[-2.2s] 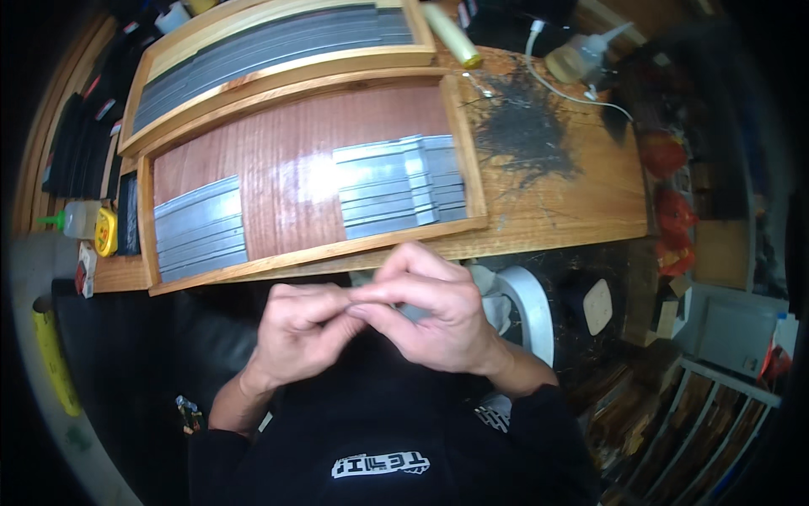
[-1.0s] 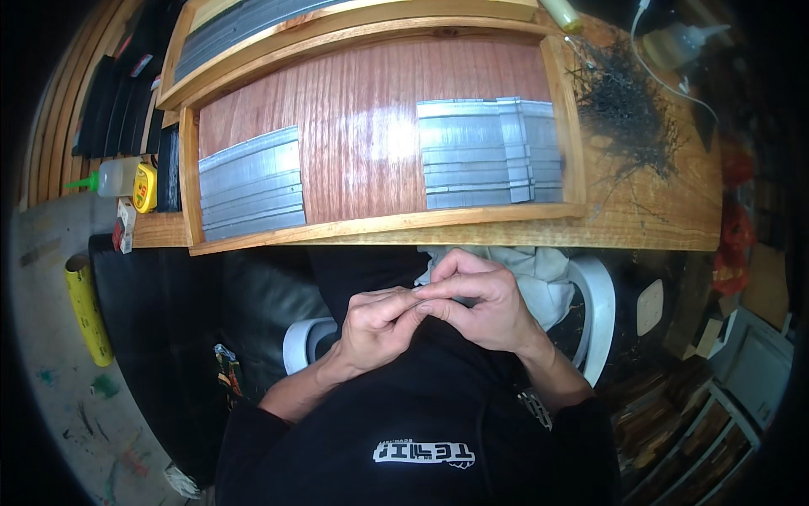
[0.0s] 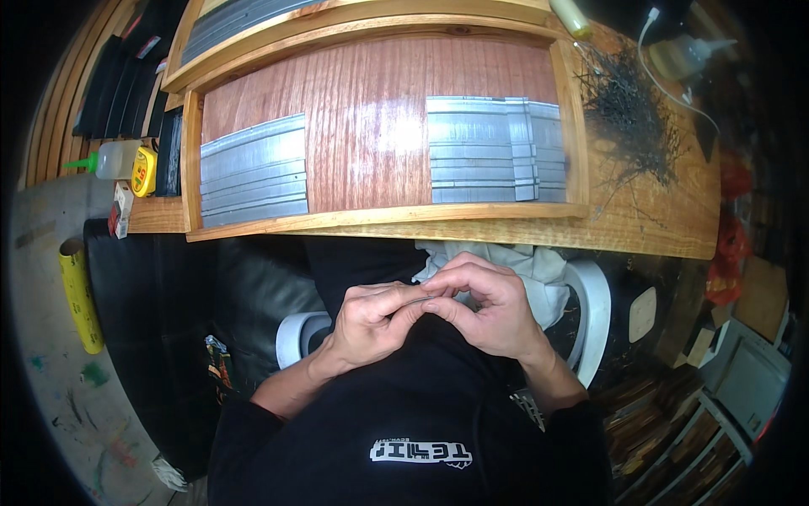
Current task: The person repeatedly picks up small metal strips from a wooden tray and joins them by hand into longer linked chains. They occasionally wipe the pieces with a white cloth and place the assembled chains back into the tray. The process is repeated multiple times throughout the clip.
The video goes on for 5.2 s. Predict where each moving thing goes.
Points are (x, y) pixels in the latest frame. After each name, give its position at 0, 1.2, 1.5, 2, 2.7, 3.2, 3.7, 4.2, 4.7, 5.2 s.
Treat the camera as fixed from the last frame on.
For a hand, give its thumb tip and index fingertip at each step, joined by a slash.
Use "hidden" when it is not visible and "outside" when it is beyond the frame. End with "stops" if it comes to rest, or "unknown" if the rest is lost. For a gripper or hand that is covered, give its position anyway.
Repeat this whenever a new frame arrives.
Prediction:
silver metal strip: (421, 299) (421, 297) (428, 292) (441, 293) (426, 307) (416, 285) (416, 297) stops
left hand: (426, 306)/(432, 290) (428, 303)/(433, 288) (427, 297)/(431, 281) (446, 292)/(459, 272) (434, 297)/(447, 294) (423, 297)/(429, 285) (422, 304)/(431, 290) stops
right hand: (428, 303)/(426, 289) (431, 298)/(436, 290) (469, 288)/(475, 281) (464, 295)/(471, 283) (429, 280)/(420, 266) (424, 288)/(420, 274) (421, 304)/(425, 296) (422, 305)/(422, 289) (426, 304)/(433, 295) (426, 304)/(433, 295)

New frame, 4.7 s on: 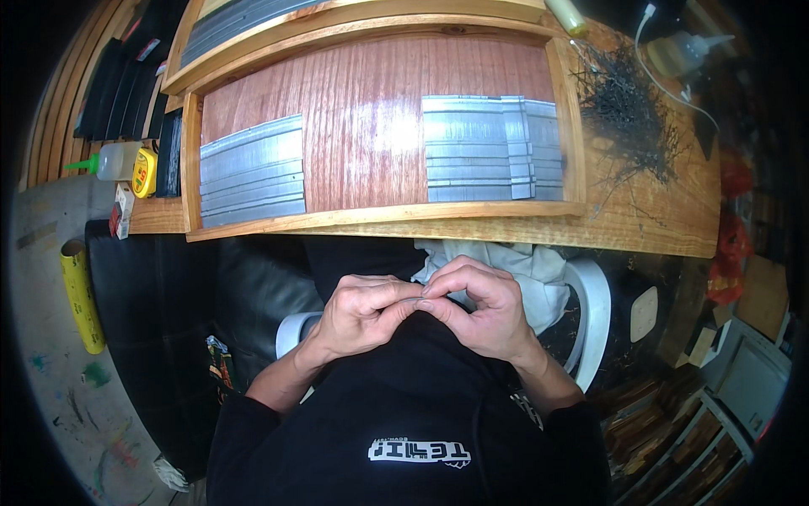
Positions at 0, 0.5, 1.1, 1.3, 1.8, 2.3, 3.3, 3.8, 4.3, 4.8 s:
silver metal strip: (415, 299) (414, 299) (414, 297) (421, 291) (435, 287) (425, 275) (408, 294) (422, 293) (413, 298) (417, 298)
left hand: (421, 305)/(426, 290) (422, 306)/(427, 292) (422, 303)/(427, 289) (422, 297)/(428, 284) (439, 285)/(448, 268) (429, 285)/(441, 270) (420, 298)/(426, 282) (425, 299)/(428, 282) (425, 304)/(428, 290) (424, 305)/(428, 289)
right hand: (424, 303)/(430, 295) (424, 303)/(430, 295) (425, 300)/(433, 292) (442, 295)/(449, 286) (464, 300)/(471, 289) (430, 282)/(429, 263) (413, 295)/(413, 286) (420, 299)/(412, 279) (418, 304)/(413, 292) (425, 303)/(428, 291)

